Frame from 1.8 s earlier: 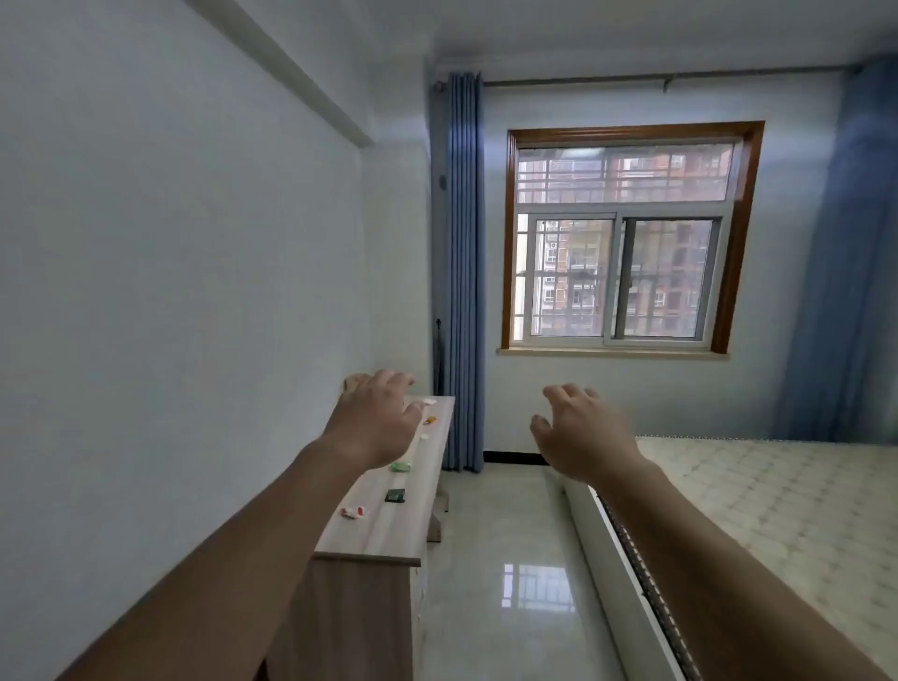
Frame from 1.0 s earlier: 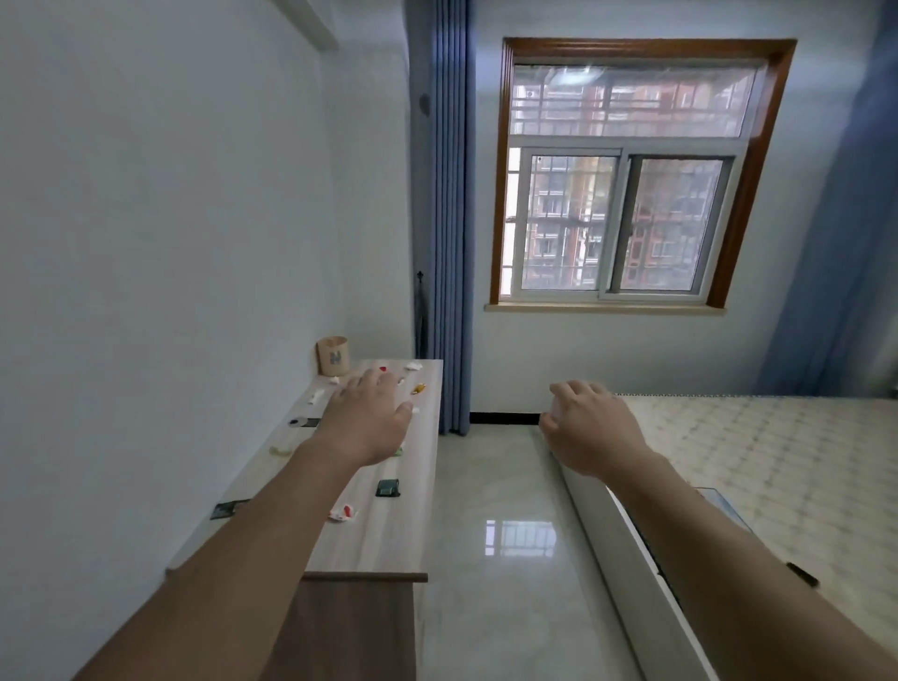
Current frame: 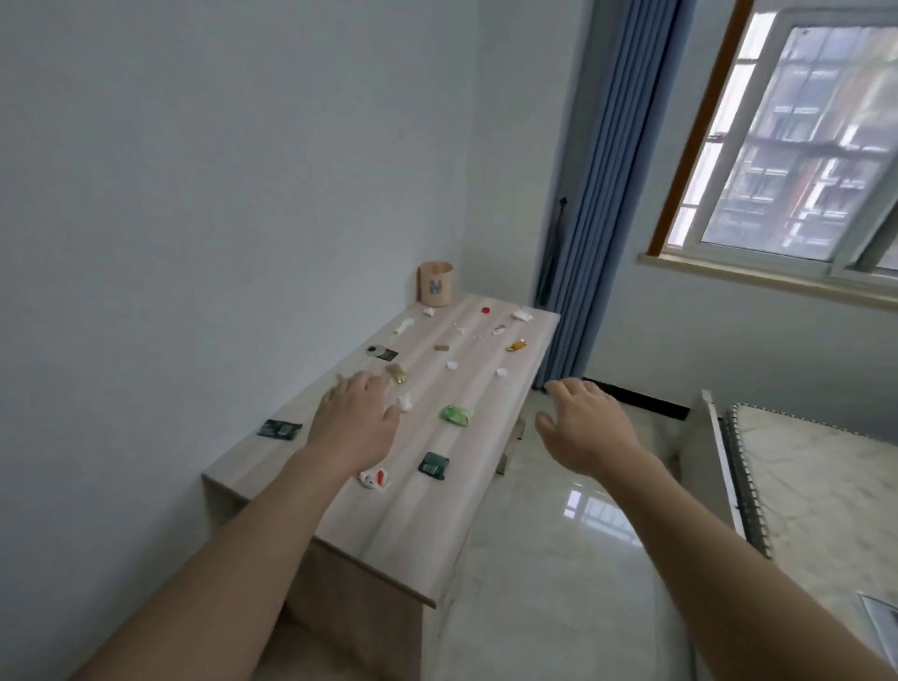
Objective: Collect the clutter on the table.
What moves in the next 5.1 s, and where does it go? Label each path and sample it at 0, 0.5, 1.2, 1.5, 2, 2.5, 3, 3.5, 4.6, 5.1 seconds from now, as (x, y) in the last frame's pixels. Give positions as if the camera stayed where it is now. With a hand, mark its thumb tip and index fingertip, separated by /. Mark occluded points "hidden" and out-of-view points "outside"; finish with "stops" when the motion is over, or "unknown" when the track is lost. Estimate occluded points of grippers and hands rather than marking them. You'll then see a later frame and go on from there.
dark green packet: (434, 465) (434, 465) (434, 465) (434, 465) (438, 467) (418, 453) (379, 462) hidden (376, 465) (365, 462)
light green wrapper: (455, 416) (455, 416) (455, 416) (455, 416) (457, 421) (453, 415) (442, 419) (428, 414) (411, 416) hidden
left hand: (393, 402)/(385, 380) (397, 402)/(389, 388) (432, 428)/(422, 428) (447, 453)/(430, 448) (443, 467)/(434, 464) (417, 451)/(415, 453) (384, 458)/(385, 464) (386, 463)/(364, 463) (381, 465)/(377, 461) (369, 464)/(367, 463)
right hand: (540, 409)/(547, 392) (487, 393)/(493, 379) (467, 400)/(460, 389) (459, 414)/(448, 402) (460, 420)/(461, 423) (452, 416)/(462, 414) (438, 418)/(428, 408) (423, 416)/(415, 396) (407, 418)/(409, 415) (412, 416)/(410, 414)

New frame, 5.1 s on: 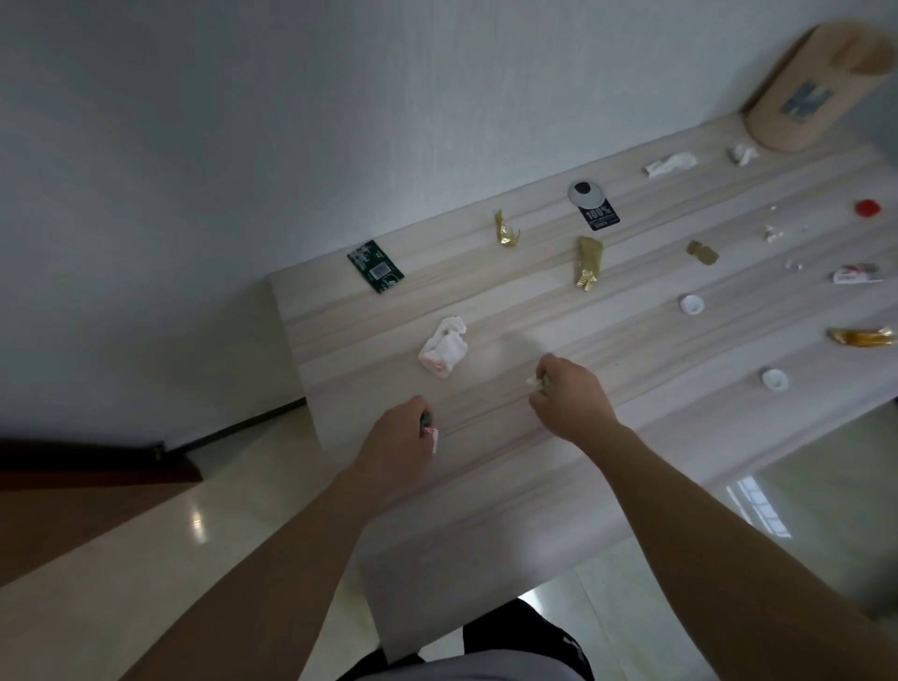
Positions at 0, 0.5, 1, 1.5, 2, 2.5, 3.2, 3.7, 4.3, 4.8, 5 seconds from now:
dark green packet: (425, 420) (421, 393) (433, 355) (443, 327) (439, 304) (430, 315) (440, 338) (429, 388) (544, 489) (808, 612) outside
small crumpled white tissue: (537, 383) (539, 372) (539, 321) (529, 251) (511, 254) hidden hidden hidden hidden hidden hidden
pink-stained white tissue: (443, 347) (443, 347) (449, 344) (452, 318) (449, 296) (441, 311) (453, 333) (445, 387) (564, 492) (829, 613) outside
small gold wrapper: (505, 230) (505, 230) (505, 230) (505, 230) (501, 239) (511, 269) (536, 314) (552, 399) (705, 558) outside outside
left hand: (427, 428)/(422, 428) (434, 403)/(427, 385) (440, 359)/(435, 330) (451, 331)/(451, 308) (446, 298)/(444, 288) (436, 312)/(433, 304) (452, 336)/(443, 333) (440, 398)/(430, 385) (558, 522)/(548, 495) (851, 662)/(822, 616) outside
right hand: (541, 391)/(541, 384) (521, 375)/(535, 366) (517, 332)/(540, 305) (504, 258)/(527, 225) (498, 255)/(508, 246) (513, 279)/(521, 286) (539, 332)/(545, 341) (552, 430)/(563, 445) (704, 612)/(721, 607) outside outside

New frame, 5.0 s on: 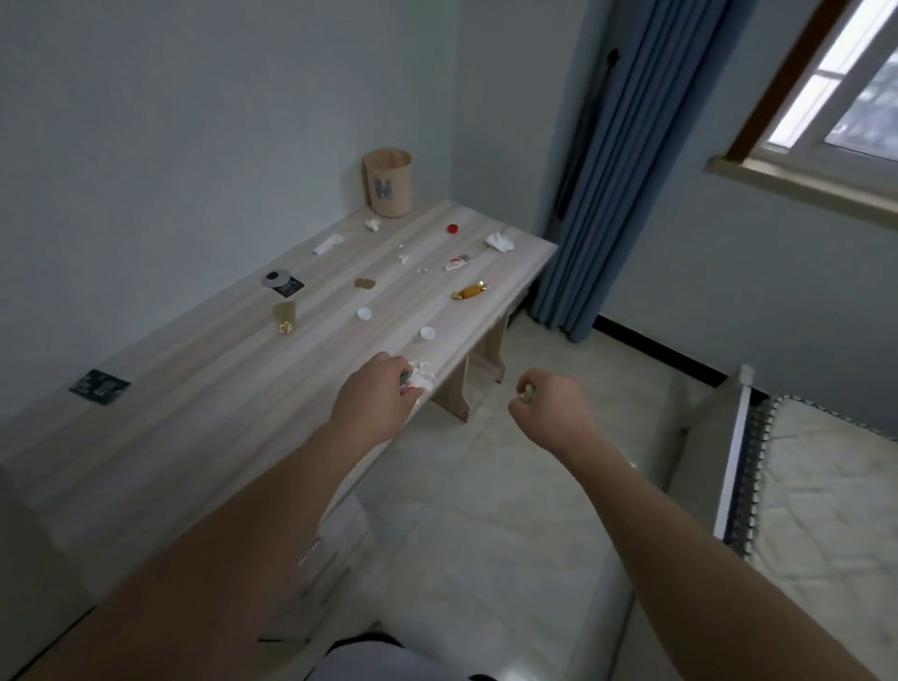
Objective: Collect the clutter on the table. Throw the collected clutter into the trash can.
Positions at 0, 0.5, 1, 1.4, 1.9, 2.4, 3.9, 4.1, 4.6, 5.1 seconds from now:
dark green packet: (404, 376) (448, 287) (454, 238) (436, 221) (409, 186) (387, 172) (384, 187) (384, 187) (384, 187) hidden
small crumpled white tissue: hidden hidden hidden hidden (502, 165) (477, 154) (425, 138) (407, 140) (383, 147) (393, 149)
pink-stained white tissue: (420, 376) (462, 282) (472, 227) (458, 203) (424, 169) (401, 154) (402, 169) (402, 169) hidden hidden
small gold wrapper: (525, 393) (560, 293) (559, 211) (537, 180) (495, 161) (470, 152) (417, 134) (399, 137) hidden hidden
left hand: (419, 383)/(408, 374) (460, 283)/(453, 279) (474, 225)/(470, 224) (461, 202)/(456, 203) (425, 166)/(420, 167) (405, 148)/(402, 151) (367, 152)/(346, 143) (356, 158)/(334, 150) (347, 165)/(326, 156) (356, 162)/(334, 155)
right hand: (520, 398)/(521, 395) (555, 299)/(557, 299) (564, 226)/(562, 224) (544, 193)/(543, 188) (503, 172)/(502, 167) (477, 157)/(476, 155) (424, 140)/(422, 139) (406, 142)/(402, 142) (381, 151)/(376, 132) (399, 132)/(393, 121)

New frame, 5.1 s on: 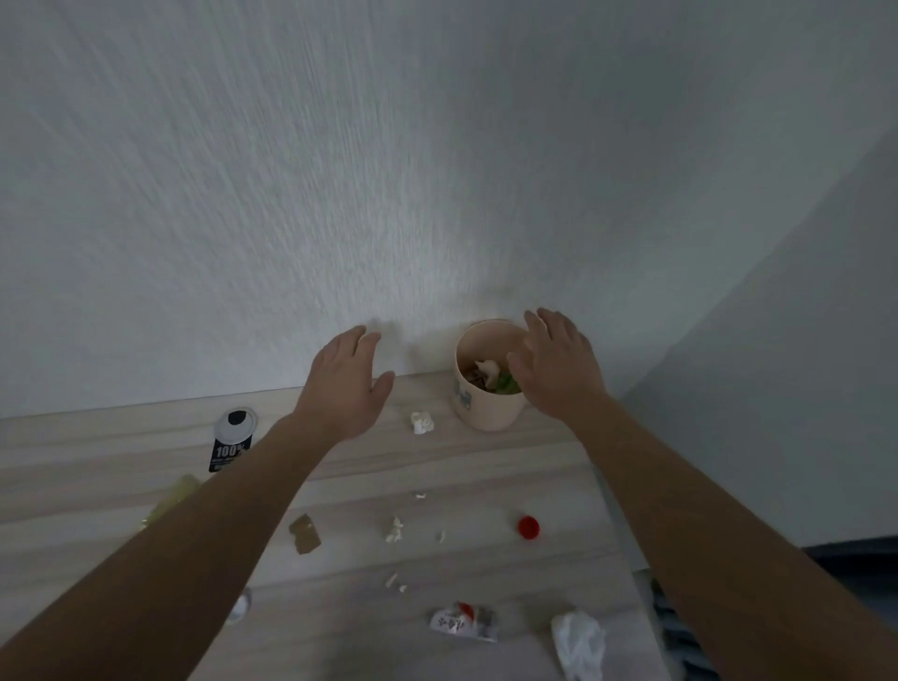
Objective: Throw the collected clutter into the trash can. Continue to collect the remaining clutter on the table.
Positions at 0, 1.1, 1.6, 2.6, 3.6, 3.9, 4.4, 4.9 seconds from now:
large white tissue: (578, 644) (578, 644) (578, 644) (561, 671) hidden hidden hidden hidden
flat red and white wrapper: (464, 621) (464, 621) (464, 621) (464, 621) (464, 621) (452, 623) (458, 642) (483, 655)
left hand: (388, 372)/(372, 334) outside/(362, 642) outside outside outside outside outside outside
right hand: (515, 352)/(532, 315) outside/(610, 650) outside/(591, 617) (548, 668)/outside (457, 646)/(466, 599) (458, 648)/(466, 617) (466, 660)/(474, 659) (498, 659)/(487, 643)

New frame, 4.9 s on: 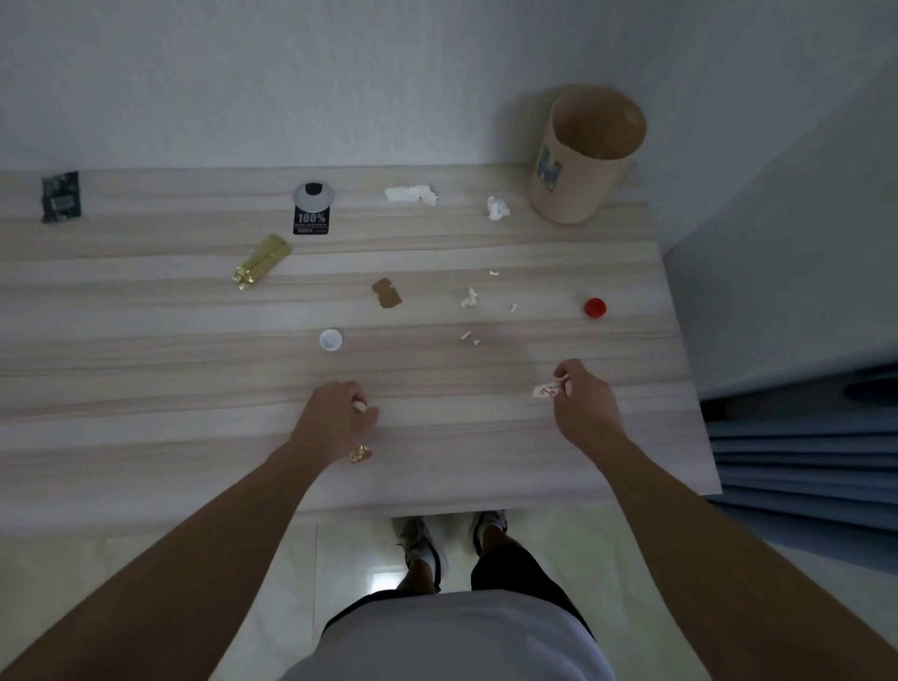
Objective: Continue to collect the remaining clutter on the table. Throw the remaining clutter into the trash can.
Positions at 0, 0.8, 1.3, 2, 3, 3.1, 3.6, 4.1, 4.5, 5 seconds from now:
orange candy wrapper: (359, 454) (337, 403) (330, 398) (345, 384) (518, 227) (537, 204) (569, 154) (607, 142) (607, 142) hidden
flat red and white wrapper: (549, 389) (598, 321) (595, 305) (573, 306) (700, 288) (711, 284) (710, 259) (700, 246) (712, 225) (670, 144)
white bottle cap: (331, 340) (331, 340) (332, 339) (356, 327) (561, 161) (585, 141) (615, 93) (613, 106) hidden hidden
left hand: (372, 411)/(363, 414) (353, 352)/(333, 322) (347, 340)/(331, 332) (371, 328)/(356, 322) (580, 174)/(560, 153) (601, 153)/(584, 133) (631, 101)/(614, 78) (622, 105)/(619, 77) (610, 105)/(598, 49) (506, 93)/(484, 45)
right hand: (566, 387)/(556, 377) (577, 331)/(610, 310) (579, 307)/(609, 293) (569, 308)/(584, 306) (701, 290)/(716, 290) (713, 287)/(730, 288) (713, 259)/(730, 259) (704, 242)/(717, 243) (715, 224)/(736, 224) (672, 144)/(690, 140)

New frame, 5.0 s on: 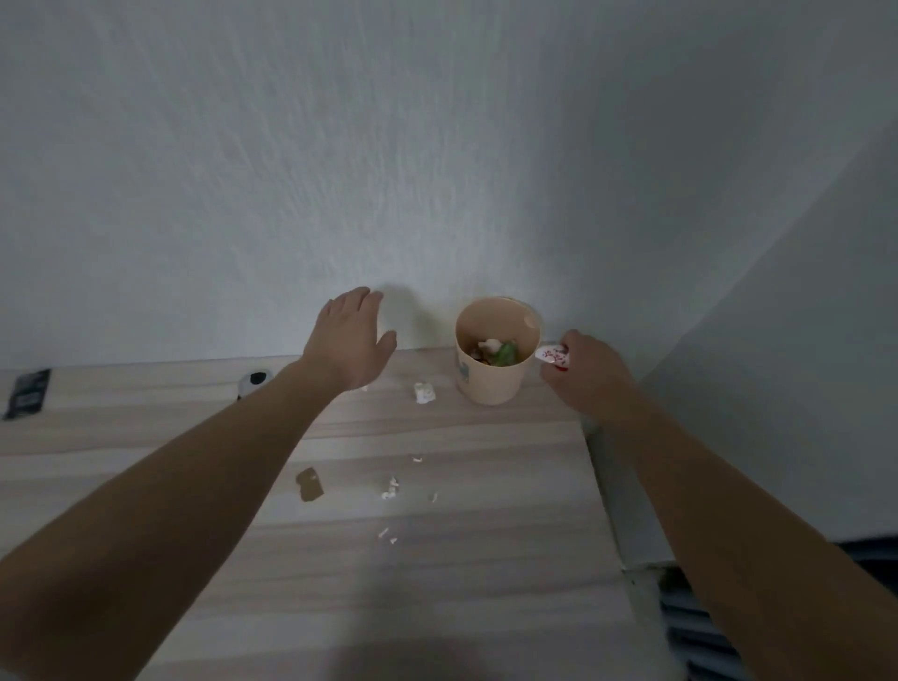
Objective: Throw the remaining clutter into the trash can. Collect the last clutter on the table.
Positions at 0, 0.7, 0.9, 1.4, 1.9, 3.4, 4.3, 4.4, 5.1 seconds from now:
dark green packet with barcode: (28, 393) (28, 393) (28, 393) (28, 393) (28, 393) (28, 393) (49, 405) (49, 402) (89, 422)
long gold wrapper: (196, 451) (196, 451) (196, 451) (196, 451) (196, 451) (196, 451) (178, 474) (180, 477) hidden
left hand: (390, 332)/(374, 293) (342, 332)/(328, 299) (341, 331)/(327, 301) (328, 344)/(314, 309) (189, 406)/(188, 365) (8, 412)/(6, 387) (39, 405)/(39, 403) (37, 403)/(38, 402) (103, 424)/(81, 427)
right hand: (547, 363)/(565, 357) (484, 328)/(502, 296) (486, 322)/(508, 284) (503, 321)/(525, 293) (421, 404)/(451, 361) (165, 454)/(194, 423) (175, 460)/(185, 446) (179, 463)/(188, 446) (216, 467)/(235, 454)

